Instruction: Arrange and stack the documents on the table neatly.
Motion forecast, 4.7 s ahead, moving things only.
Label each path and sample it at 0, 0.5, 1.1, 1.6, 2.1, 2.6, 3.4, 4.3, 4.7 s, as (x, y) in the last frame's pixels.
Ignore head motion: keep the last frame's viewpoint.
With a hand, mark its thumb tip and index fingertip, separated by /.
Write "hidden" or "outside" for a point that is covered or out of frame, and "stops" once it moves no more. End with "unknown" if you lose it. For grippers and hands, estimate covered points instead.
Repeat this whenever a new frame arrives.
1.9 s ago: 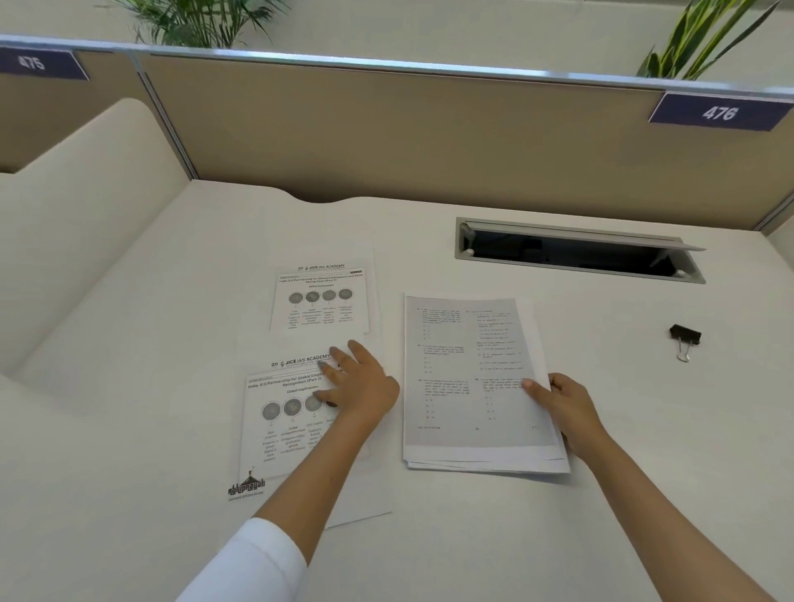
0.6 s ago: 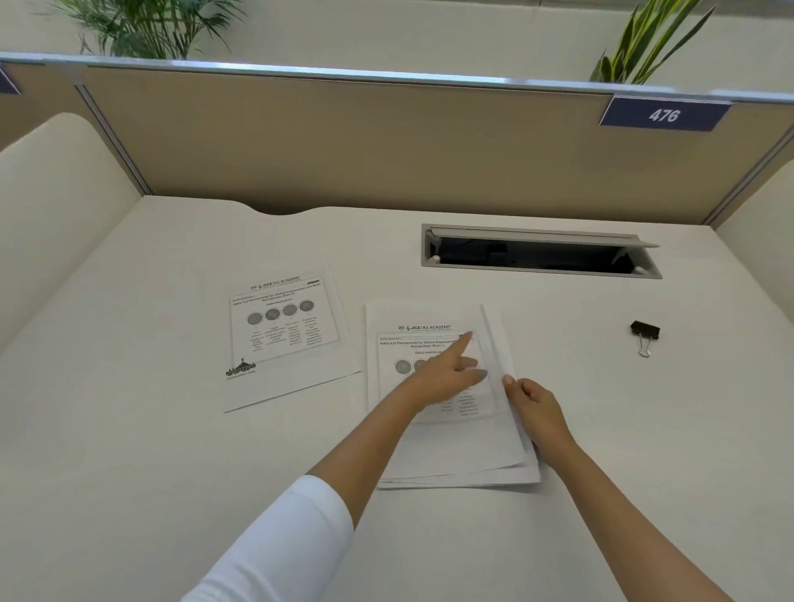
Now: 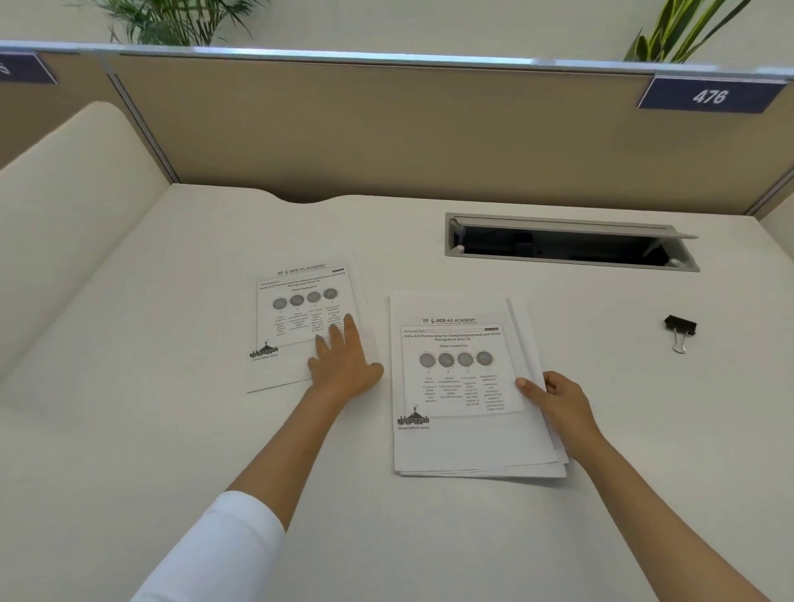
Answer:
stack of printed documents: (478, 392) (478, 392) (478, 392) (478, 392) (478, 392) (478, 392) (467, 363) (466, 308) (461, 298)
printed sheet with four circles: (306, 317) (309, 315) (309, 315) (307, 316) (372, 332) (457, 361) hidden hidden hidden
left hand: (376, 364)/(344, 315) (362, 361)/(344, 320) (367, 358)/(346, 320) (354, 364)/(346, 324) (424, 338)/(423, 308) (536, 396)/(519, 371) (429, 365)/(434, 355) (439, 307)/(439, 293) (434, 293)/(437, 278)
right hand: (518, 379)/(540, 402) (516, 383)/(535, 398) (516, 381)/(538, 400) (519, 381)/(538, 401) (516, 379)/(539, 401) (529, 368)/(548, 397) (501, 380)/(489, 365) (485, 324)/(493, 301) (476, 314)/(486, 294)

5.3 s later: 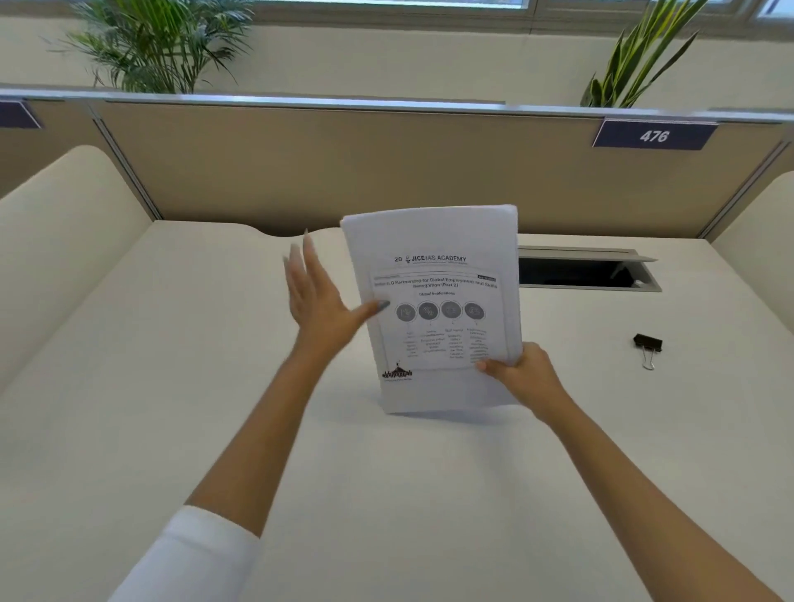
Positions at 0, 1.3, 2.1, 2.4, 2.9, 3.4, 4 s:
stack of printed documents: (439, 315) (439, 309) (439, 328) (431, 354) (450, 391) (433, 392) (426, 414)
left hand: (392, 297)/(305, 238) (373, 322)/(376, 295) (382, 342)/(377, 325) (379, 352)/(379, 349) (373, 327)/(364, 320) (393, 354)/(398, 352) (393, 401)/(370, 386)
right hand: (479, 365)/(483, 352) (491, 330)/(504, 310) (477, 364)/(490, 344) (493, 336)/(555, 297) (483, 339)/(476, 347) (481, 367)/(472, 370) (472, 397)/(488, 379)

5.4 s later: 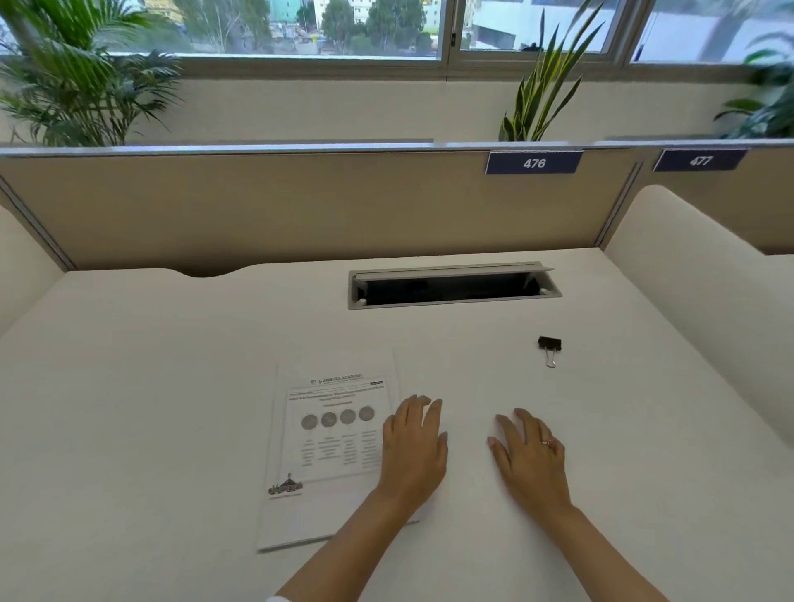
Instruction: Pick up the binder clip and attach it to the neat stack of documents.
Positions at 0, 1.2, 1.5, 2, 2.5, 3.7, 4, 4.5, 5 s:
black binder clip: (550, 345) (546, 356) (536, 374) (517, 359) (516, 312) (504, 311) (501, 322) (496, 336) (490, 363)
left hand: (444, 446)/(441, 412) (491, 414)/(475, 387) (496, 416)/(480, 392) (494, 360)/(488, 353) (495, 324)/(495, 307) (467, 291)/(480, 307) (492, 307)/(495, 325) (482, 311)/(491, 330) (475, 348)/(488, 354)
right hand: (497, 432)/(502, 434) (533, 359)/(539, 352) (531, 369)/(531, 373) (515, 365)/(509, 352) (509, 324)/(508, 308) (523, 313)/(515, 310) (520, 321)/(508, 320) (506, 325)/(503, 328) (497, 354)/(491, 351)

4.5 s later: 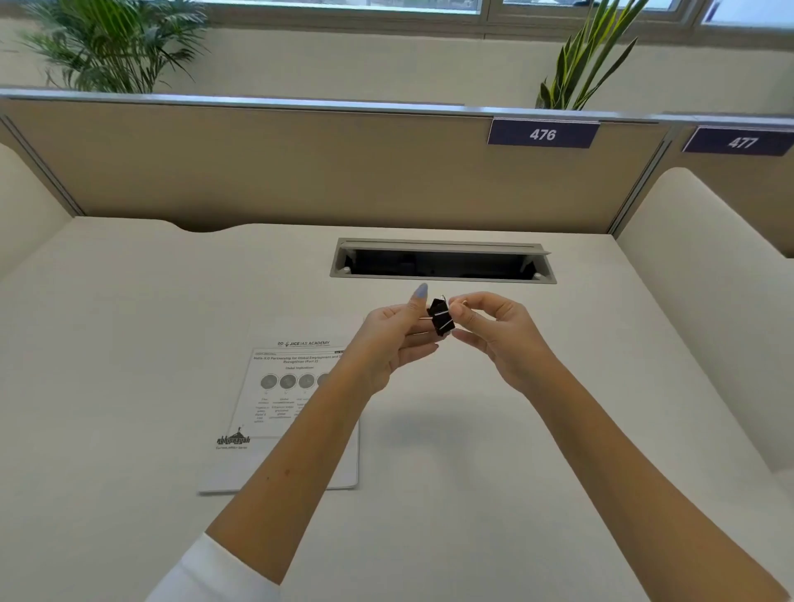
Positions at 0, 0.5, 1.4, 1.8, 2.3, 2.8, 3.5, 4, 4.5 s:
stack of printed documents: (290, 400) (290, 400) (303, 401) (300, 401) (301, 396) (301, 378) (304, 327) (302, 399) (312, 426)
black binder clip: (440, 317) (438, 343) (424, 361) stops
left hand: (427, 289)/(441, 310) (424, 327)/(438, 334) (269, 381)/(248, 358) (259, 380)/(237, 357) (259, 362)/(263, 366) (260, 361)/(270, 354) (272, 338)/(273, 322) (247, 305)/(258, 273) (271, 323)/(267, 315)
right hand: (451, 306)/(450, 309) (446, 335)/(441, 332) (414, 360)/(436, 340) (327, 394)/(349, 379) (333, 396)/(347, 390) (320, 358)/(332, 354) (317, 344)/(321, 329) (320, 408)/(324, 382) (342, 389)/(350, 375)

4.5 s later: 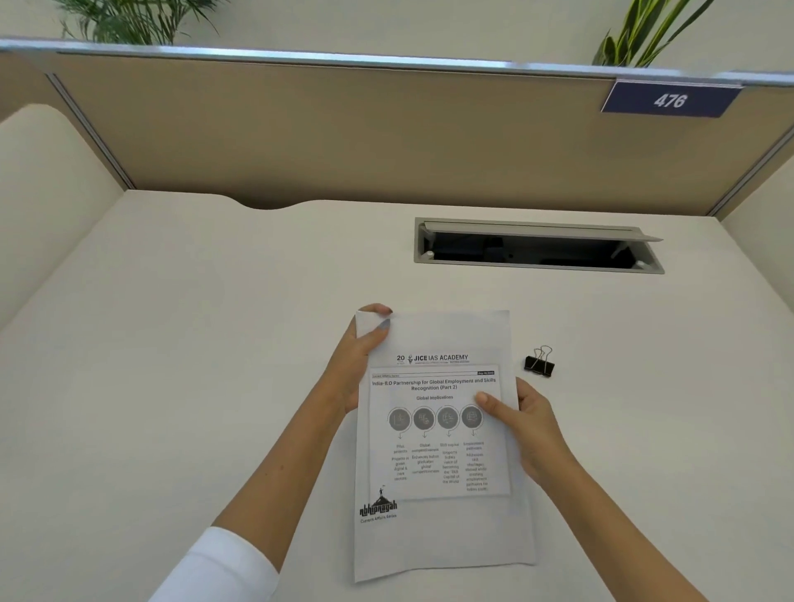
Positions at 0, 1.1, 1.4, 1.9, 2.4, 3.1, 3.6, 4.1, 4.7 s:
stack of printed documents: (439, 437) (430, 452) (427, 455) (413, 462) (412, 462) (409, 464) (407, 465) (406, 467) (433, 391)
black binder clip: (538, 365) (536, 364) (512, 355) (436, 355) (432, 365) (395, 336) (384, 348) (385, 347) (419, 277)
left hand: (392, 324)/(391, 316) (374, 362)/(373, 370) (376, 362)/(375, 369) (379, 362)/(381, 367) (382, 362)/(380, 368) (383, 361)/(382, 368) (383, 361)/(382, 371) (383, 364)/(384, 369) (390, 393)/(387, 379)
right hand: (475, 399)/(478, 381) (541, 354)/(541, 359) (516, 341)/(523, 348) (435, 355)/(439, 339) (434, 363)/(437, 359) (405, 334)/(408, 325) (396, 341)/(407, 320) (396, 359)/(394, 337) (443, 287)/(439, 286)

